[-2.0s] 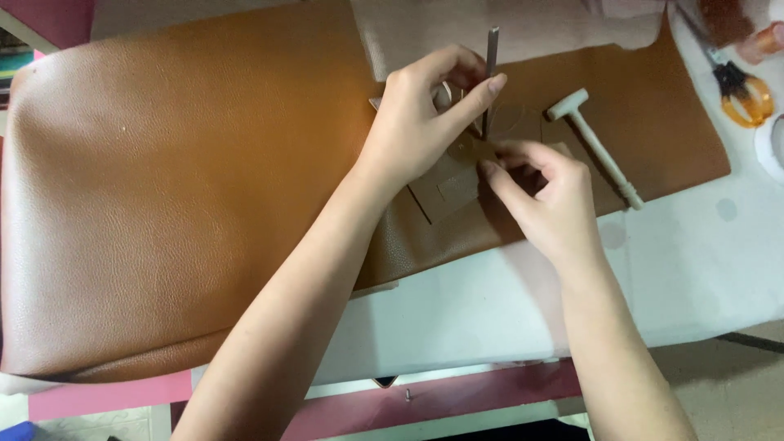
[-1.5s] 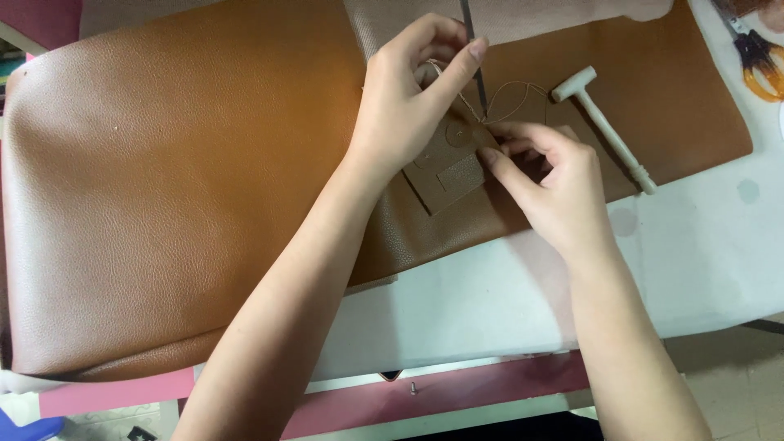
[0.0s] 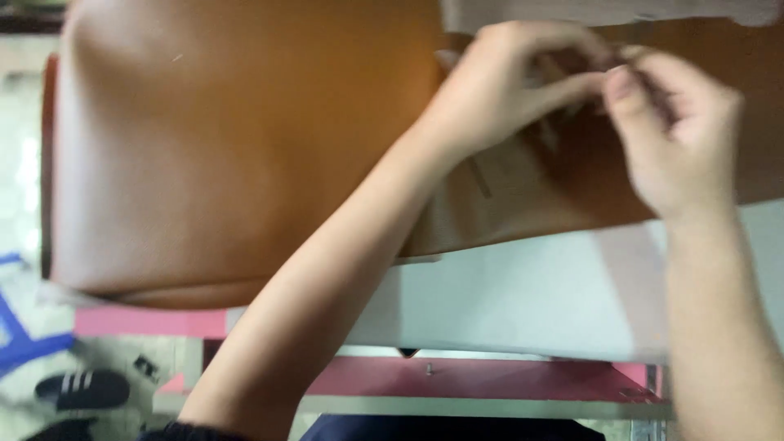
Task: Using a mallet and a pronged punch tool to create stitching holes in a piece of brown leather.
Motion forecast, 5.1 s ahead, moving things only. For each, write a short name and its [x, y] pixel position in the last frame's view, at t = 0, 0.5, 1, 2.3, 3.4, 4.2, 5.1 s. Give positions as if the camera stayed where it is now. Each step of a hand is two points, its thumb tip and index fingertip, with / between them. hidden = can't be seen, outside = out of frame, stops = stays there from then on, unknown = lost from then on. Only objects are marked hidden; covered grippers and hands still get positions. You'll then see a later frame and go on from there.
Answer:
metal pronged punch: [612, 50] [628, 62] [660, 46] [701, 46] [667, 49] [707, 38] [633, 76]
left hand: [610, 81]/[605, 69] [605, 61]/[612, 42] [557, 93]/[547, 62] [546, 75]/[544, 76] [566, 71]/[541, 73] [570, 92]/[544, 87] [560, 101]/[546, 87]
right hand: [614, 74]/[614, 60] [685, 40]/[653, 43] [653, 36]/[662, 39] [712, 28]/[681, 49] [691, 28]/[647, 49] [734, 20]/[691, 38] [638, 57]/[610, 83]

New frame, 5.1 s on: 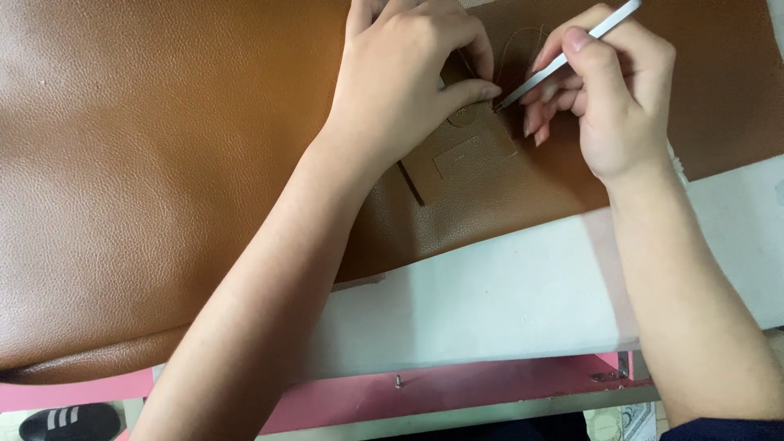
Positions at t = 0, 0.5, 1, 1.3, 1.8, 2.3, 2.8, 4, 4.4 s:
left hand: [494, 91]/[476, 78] [503, 82]/[473, 79] [500, 82]/[471, 77] [497, 85]/[473, 71] [482, 83]/[473, 78] [481, 81]/[477, 77] [469, 123]/[480, 73] [470, 129]/[475, 77] [470, 131]/[478, 76]
right hand: [569, 35]/[545, 65] [570, 36]/[543, 68] [569, 34]/[547, 64] [570, 37]/[549, 65] [586, 33]/[562, 63] [568, 41]/[542, 69] [558, 46]/[531, 71] stops

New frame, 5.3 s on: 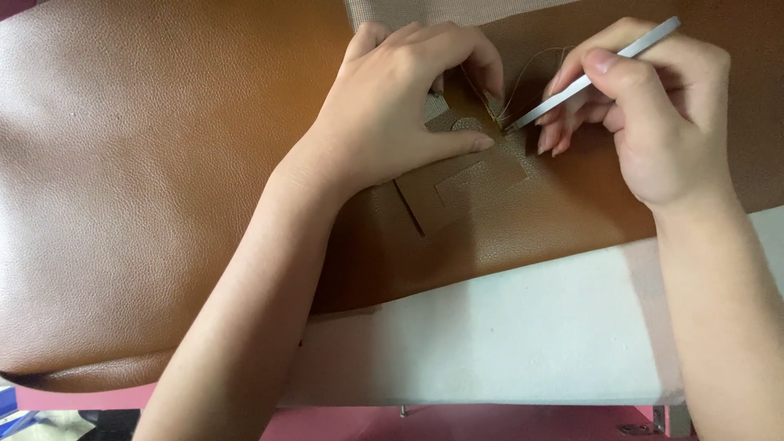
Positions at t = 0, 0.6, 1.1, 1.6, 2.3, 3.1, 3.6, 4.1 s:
left hand: [482, 147]/[485, 93] [484, 140]/[485, 87] [484, 139]/[485, 90] [487, 145]/[485, 92] [485, 145]/[486, 91] [486, 141]/[487, 90] [490, 144]/[448, 98] [485, 147]/[437, 97]
right hand: [586, 56]/[556, 93] [579, 53]/[552, 91] [577, 49]/[553, 89] [580, 47]/[550, 87] [574, 51]/[545, 92] [567, 63]/[539, 99] [571, 75]/[548, 102] [571, 77]/[542, 97]

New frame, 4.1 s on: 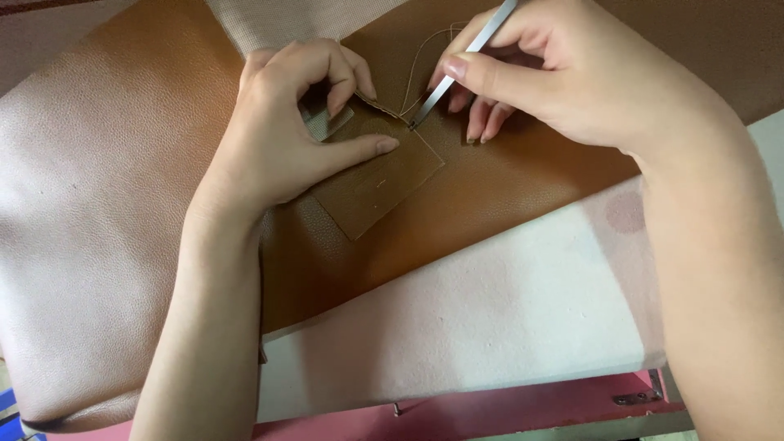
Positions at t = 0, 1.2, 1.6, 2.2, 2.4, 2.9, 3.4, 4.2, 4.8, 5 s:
metal pronged punch: [462, 64] [445, 72] [455, 67] [456, 71] [458, 67] [471, 67] [471, 70] [471, 69] [467, 72] [467, 74]
left hand: [397, 149]/[325, 115] [382, 112]/[373, 61] [387, 115]/[385, 68] [381, 113]/[381, 89] [382, 104]/[383, 90] [394, 120]/[382, 114] stops
right hand: [449, 67]/[437, 90] [433, 89]/[425, 97] [446, 84]/[444, 103] [434, 77]/[449, 119] [436, 76]/[449, 116] [445, 81]/[457, 111] [441, 86]/[448, 108] [442, 82]/[451, 111] [432, 85]/[452, 124] [432, 91]/[452, 122]

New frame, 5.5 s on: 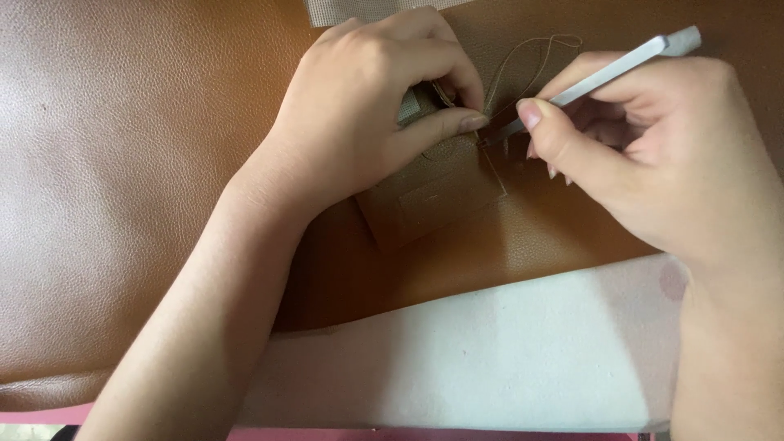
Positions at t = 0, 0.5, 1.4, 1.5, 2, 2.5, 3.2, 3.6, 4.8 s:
metal pronged punch: [573, 93] [561, 84] [503, 108] [503, 111] [505, 113] [499, 125] [502, 115] [507, 107] [514, 110]
small white mallet: hidden [681, 96] [676, 149] [693, 137] outside outside outside outside hidden
left hand: [480, 117]/[466, 109] [509, 64]/[521, 38] [527, 117]/[536, 75] [526, 121]/[531, 82] [523, 119]/[537, 85] [529, 122]/[535, 84] [528, 123]/[533, 83] [526, 108]/[507, 105] [513, 144]/[493, 135]
right hand: [525, 107]/[536, 151] [516, 119]/[558, 138] [683, 175]/[722, 140] [720, 162]/[732, 149] outside outside outside outside outside

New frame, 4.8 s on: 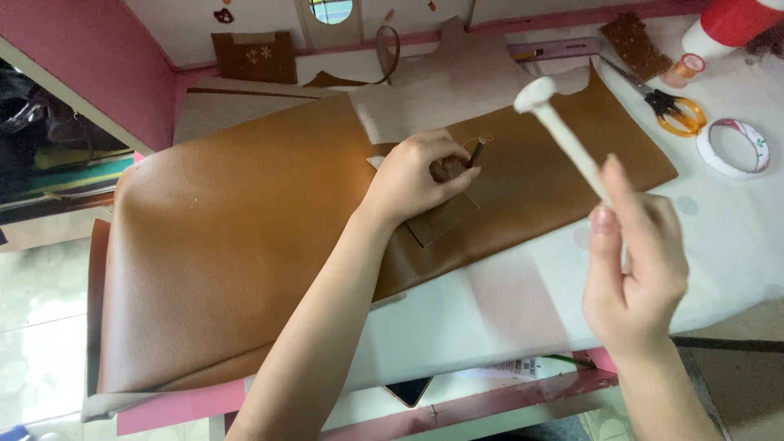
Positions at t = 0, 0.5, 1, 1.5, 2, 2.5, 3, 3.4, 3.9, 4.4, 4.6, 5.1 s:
small white mallet: [572, 149] [572, 158] [537, 162] [531, 175] [684, 184] [605, 165] [584, 158] [523, 188] [504, 198] [550, 173] [506, 200] [519, 189]
right hand: [601, 216]/[610, 172] [602, 226]/[612, 184] [578, 219]/[581, 175] [574, 235]/[571, 196] [674, 258]/[708, 216] [579, 243]/[536, 230] [566, 238]/[517, 232] [538, 247]/[495, 256] [525, 256]/[493, 246] [538, 256]/[503, 233] [514, 260]/[482, 244] [532, 266]/[503, 260]

